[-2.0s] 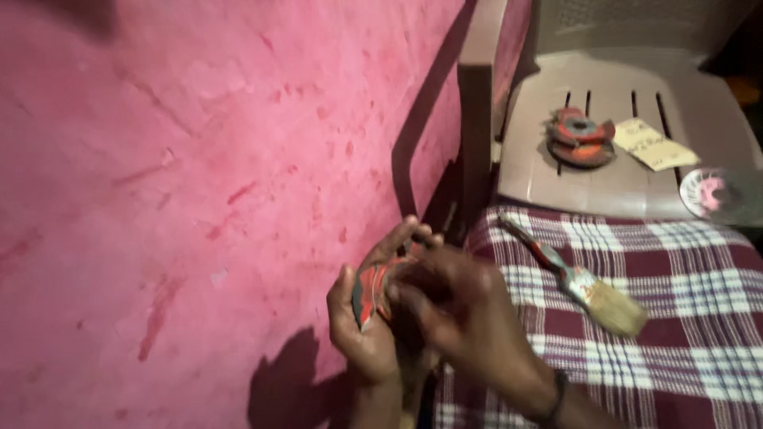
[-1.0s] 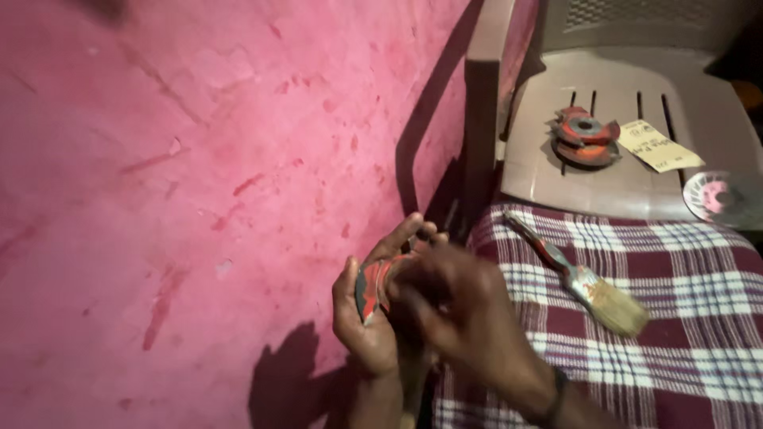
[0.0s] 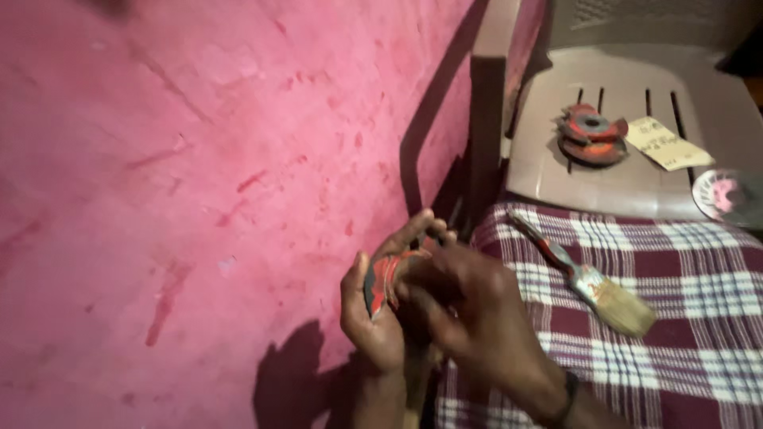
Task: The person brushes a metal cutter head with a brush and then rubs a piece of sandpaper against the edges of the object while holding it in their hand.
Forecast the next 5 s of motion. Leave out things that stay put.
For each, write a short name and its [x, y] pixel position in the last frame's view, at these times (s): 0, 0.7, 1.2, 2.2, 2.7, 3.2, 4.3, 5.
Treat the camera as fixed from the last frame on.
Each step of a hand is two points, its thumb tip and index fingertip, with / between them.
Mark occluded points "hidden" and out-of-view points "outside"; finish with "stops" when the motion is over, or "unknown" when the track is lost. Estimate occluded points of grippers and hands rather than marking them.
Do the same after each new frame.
dark brown sandpaper piece: [430, 281] [433, 259] [431, 277] [427, 260] [426, 275] [426, 282] [426, 256] [429, 270]

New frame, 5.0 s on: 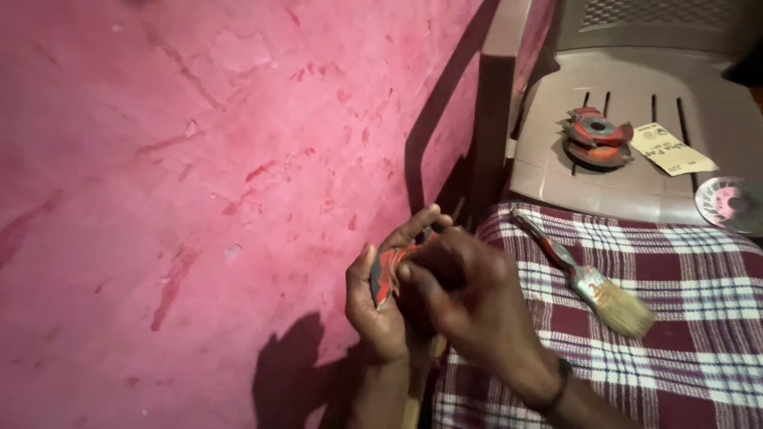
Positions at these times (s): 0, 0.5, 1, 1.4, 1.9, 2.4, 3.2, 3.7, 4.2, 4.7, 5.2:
dark brown sandpaper piece: [435, 265] [430, 259] [432, 282] [433, 259] [427, 272] [434, 250] [435, 244] [431, 271] [433, 262] [435, 241] [436, 269]
right hand: [408, 273]/[415, 266] [409, 273]/[416, 264] [406, 284]/[411, 274] [410, 269]/[419, 260] [400, 273]/[408, 261] [408, 262]/[413, 253] [413, 257]/[420, 245] [406, 271]/[411, 254] [406, 274]/[411, 263] [412, 254]/[424, 250] [410, 269]/[415, 256]

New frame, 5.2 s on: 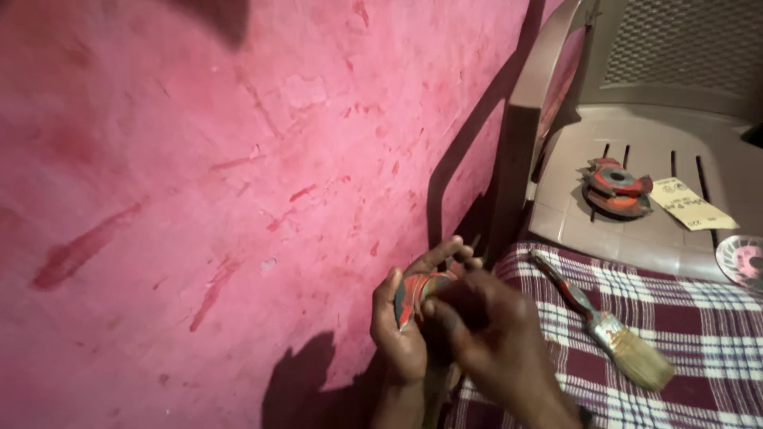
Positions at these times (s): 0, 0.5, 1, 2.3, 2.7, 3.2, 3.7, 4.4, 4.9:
dark brown sandpaper piece: [460, 302] [463, 302] [463, 282] [461, 301] [461, 302] [460, 300] [465, 277] [465, 289] [462, 282]

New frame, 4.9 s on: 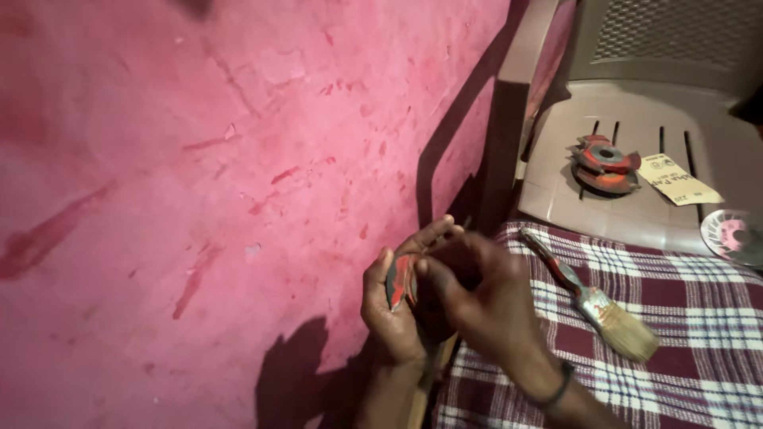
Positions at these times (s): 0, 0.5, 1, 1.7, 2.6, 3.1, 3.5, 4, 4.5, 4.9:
dark brown sandpaper piece: [453, 261] [452, 291] [454, 266] [458, 291] [460, 289] [457, 265] [452, 283] [456, 261] [456, 291] [456, 272]
right hand: [427, 269]/[432, 261] [426, 286]/[432, 272] [429, 276]/[438, 272] [430, 288]/[438, 285] [432, 290]/[442, 284] [430, 275]/[440, 271] [424, 291]/[436, 287] [431, 271]/[438, 263] [429, 288]/[435, 276] [431, 278]/[439, 272]

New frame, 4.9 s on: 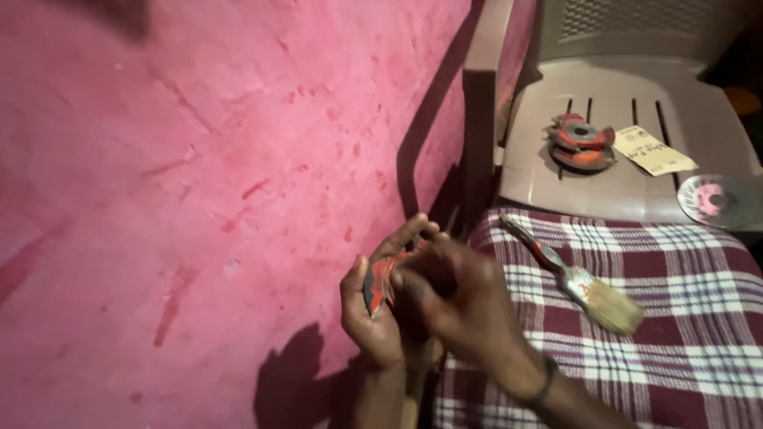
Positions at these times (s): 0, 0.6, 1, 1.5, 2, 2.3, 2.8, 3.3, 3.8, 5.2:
dark brown sandpaper piece: [429, 271] [429, 268] [429, 269] [426, 266] [430, 294] [434, 290] [431, 266] [434, 279] [434, 285] [431, 255]
right hand: [405, 279]/[413, 273] [405, 278]/[414, 274] [403, 282]/[410, 275] [402, 277]/[409, 268] [401, 292]/[408, 280] [403, 293]/[413, 284] [407, 276]/[416, 278] [407, 281]/[413, 279] [405, 291]/[415, 293] [406, 268]/[414, 267]

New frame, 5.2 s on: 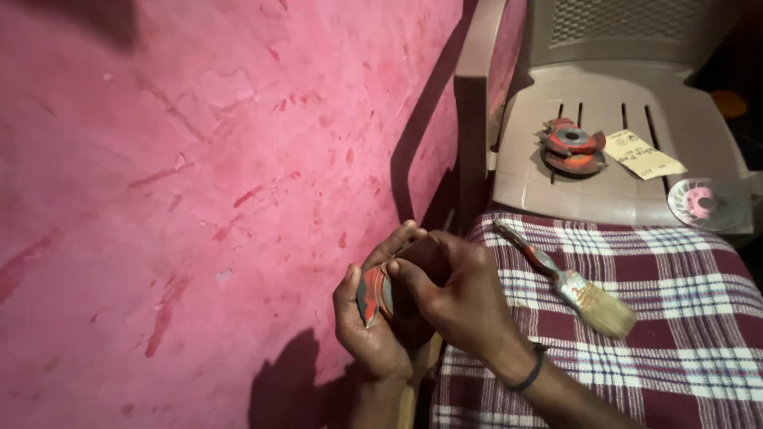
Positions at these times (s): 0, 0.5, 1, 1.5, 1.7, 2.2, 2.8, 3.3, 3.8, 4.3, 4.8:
dark brown sandpaper piece: [423, 259] [420, 288] [422, 282] [418, 264] [420, 299] [424, 270] [421, 266] [422, 271] [424, 286] [425, 263] [424, 268]
right hand: [398, 271]/[406, 271] [389, 289]/[398, 279] [394, 292]/[405, 290] [395, 278]/[404, 275] [395, 299]/[400, 291] [398, 279]/[405, 272] [399, 278]/[406, 275] [398, 278]/[406, 276] [397, 286]/[406, 279] [400, 271]/[411, 267] [401, 276]/[413, 276]

